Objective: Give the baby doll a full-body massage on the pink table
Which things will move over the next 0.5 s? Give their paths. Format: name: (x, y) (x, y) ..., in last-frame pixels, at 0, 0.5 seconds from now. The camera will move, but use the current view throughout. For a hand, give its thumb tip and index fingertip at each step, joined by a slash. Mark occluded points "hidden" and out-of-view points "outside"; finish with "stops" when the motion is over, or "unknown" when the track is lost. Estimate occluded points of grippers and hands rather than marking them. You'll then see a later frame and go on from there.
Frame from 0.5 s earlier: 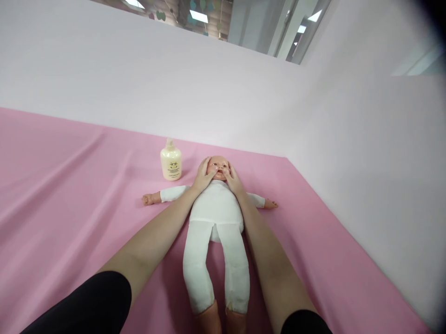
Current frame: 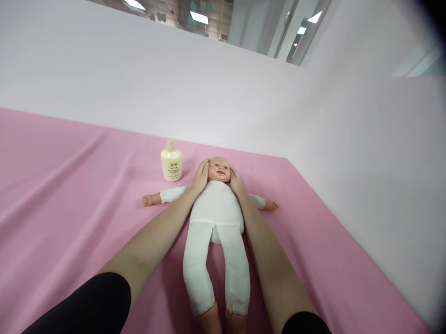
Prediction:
left hand: (208, 163)/(210, 159) (219, 172)/(211, 159)

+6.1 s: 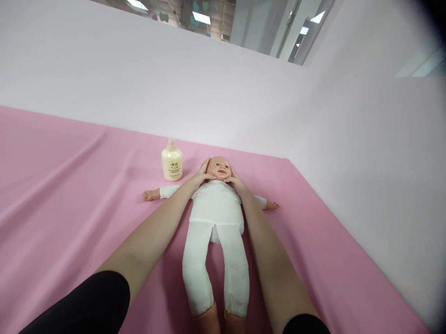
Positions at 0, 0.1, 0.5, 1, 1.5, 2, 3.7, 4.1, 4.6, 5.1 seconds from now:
left hand: (215, 178)/(211, 157) (212, 177)/(210, 158) (209, 176)/(210, 159) (213, 181)/(210, 158) (209, 181)/(209, 158) (209, 182)/(209, 158) (209, 180)/(211, 158) (208, 180)/(210, 158) (208, 175)/(210, 158) (209, 166)/(210, 158)

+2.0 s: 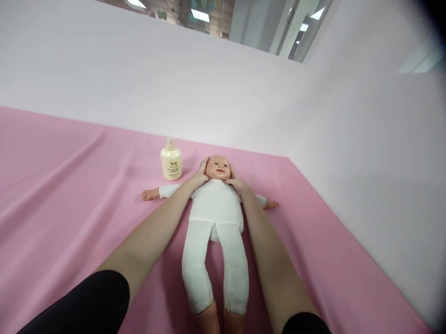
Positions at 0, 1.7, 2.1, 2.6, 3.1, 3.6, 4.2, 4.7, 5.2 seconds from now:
left hand: (208, 181)/(209, 157) (208, 179)/(210, 157) (208, 179)/(210, 157) (208, 174)/(210, 157) (209, 165)/(210, 157) (217, 169)/(215, 156) (217, 169)/(214, 156) (214, 169)/(210, 156) (198, 153)/(203, 150)
right hand: (224, 182)/(226, 163) (221, 179)/(226, 162) (223, 181)/(228, 162) (230, 165)/(216, 167) (229, 166)/(223, 162) (224, 168)/(229, 159) unknown

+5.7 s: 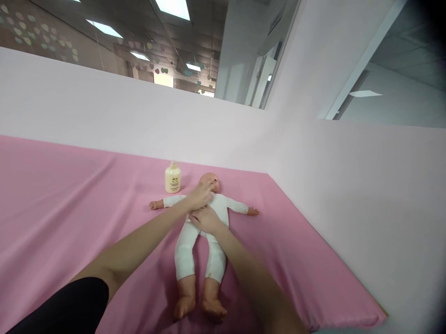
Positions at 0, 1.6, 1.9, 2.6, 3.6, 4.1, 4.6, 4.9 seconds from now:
right hand: (190, 217)/(186, 212) (192, 220)/(188, 214) (191, 209)/(187, 210) (209, 203)/(207, 195) (191, 226)/(186, 218) (199, 215)/(195, 219) (201, 208)/(196, 203) (210, 203)/(208, 195)

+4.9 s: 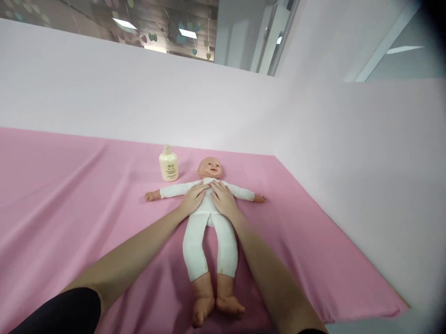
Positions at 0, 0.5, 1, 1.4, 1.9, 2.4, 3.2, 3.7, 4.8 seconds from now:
left hand: (206, 191)/(212, 186) (189, 187)/(187, 185) (209, 195)/(215, 186) (219, 205)/(227, 205) (204, 191)/(210, 184) (203, 190)/(208, 183) (206, 194)/(210, 184) (232, 235)/(233, 216) (246, 308)/(251, 297)
right hand: (211, 192)/(210, 183) (235, 190)/(236, 186) (202, 205)/(201, 192) (196, 217)/(190, 207) (208, 199)/(200, 196) (193, 258)/(181, 241) (218, 196)/(213, 186) (229, 193)/(227, 185) (231, 193)/(228, 185)

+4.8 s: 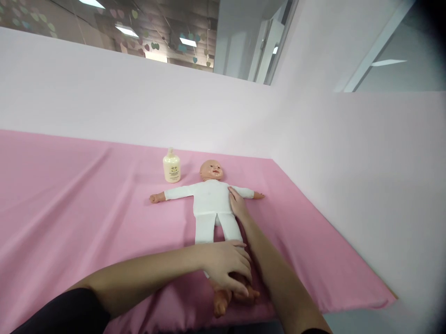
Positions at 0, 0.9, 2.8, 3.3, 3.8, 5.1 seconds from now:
left hand: (247, 297)/(251, 288) (203, 197)/(202, 188) (181, 184)/(181, 178) (175, 180)/(179, 178) (179, 179)/(165, 173) (189, 181)/(172, 169)
right hand: (231, 194)/(228, 187) (237, 194)/(236, 187) (253, 191)/(251, 188) (251, 188)/(251, 186) (247, 183)/(258, 178) (246, 185)/(257, 180)

